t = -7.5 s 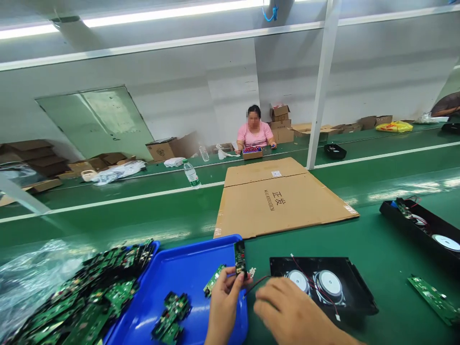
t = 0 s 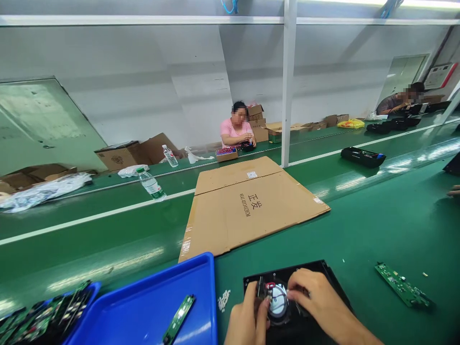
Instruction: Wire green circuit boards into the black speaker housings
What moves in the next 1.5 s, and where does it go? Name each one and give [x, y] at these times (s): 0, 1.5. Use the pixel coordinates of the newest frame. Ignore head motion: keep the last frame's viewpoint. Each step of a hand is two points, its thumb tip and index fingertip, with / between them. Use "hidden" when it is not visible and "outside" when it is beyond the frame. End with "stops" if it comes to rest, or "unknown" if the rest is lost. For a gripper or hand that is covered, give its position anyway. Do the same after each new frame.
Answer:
small green circuit board: [260, 289] [268, 297]
left hand: [264, 302]/[268, 287] [266, 302]/[271, 295]
right hand: [289, 292]/[290, 299] [283, 298]/[281, 308]

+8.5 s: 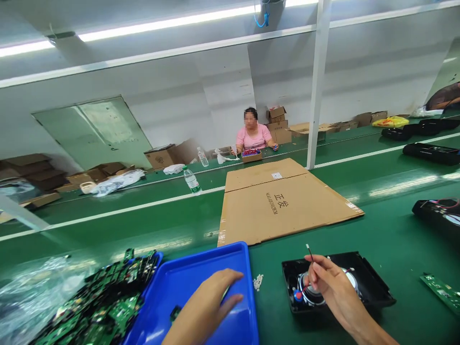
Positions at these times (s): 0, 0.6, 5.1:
long green circuit board: [225, 292] [282, 272] [309, 267]
red and black wire with white plug: [311, 259] [306, 280] [322, 269]
right hand: [313, 263]/[306, 259] [306, 275]/[301, 281] [327, 267]/[321, 276]

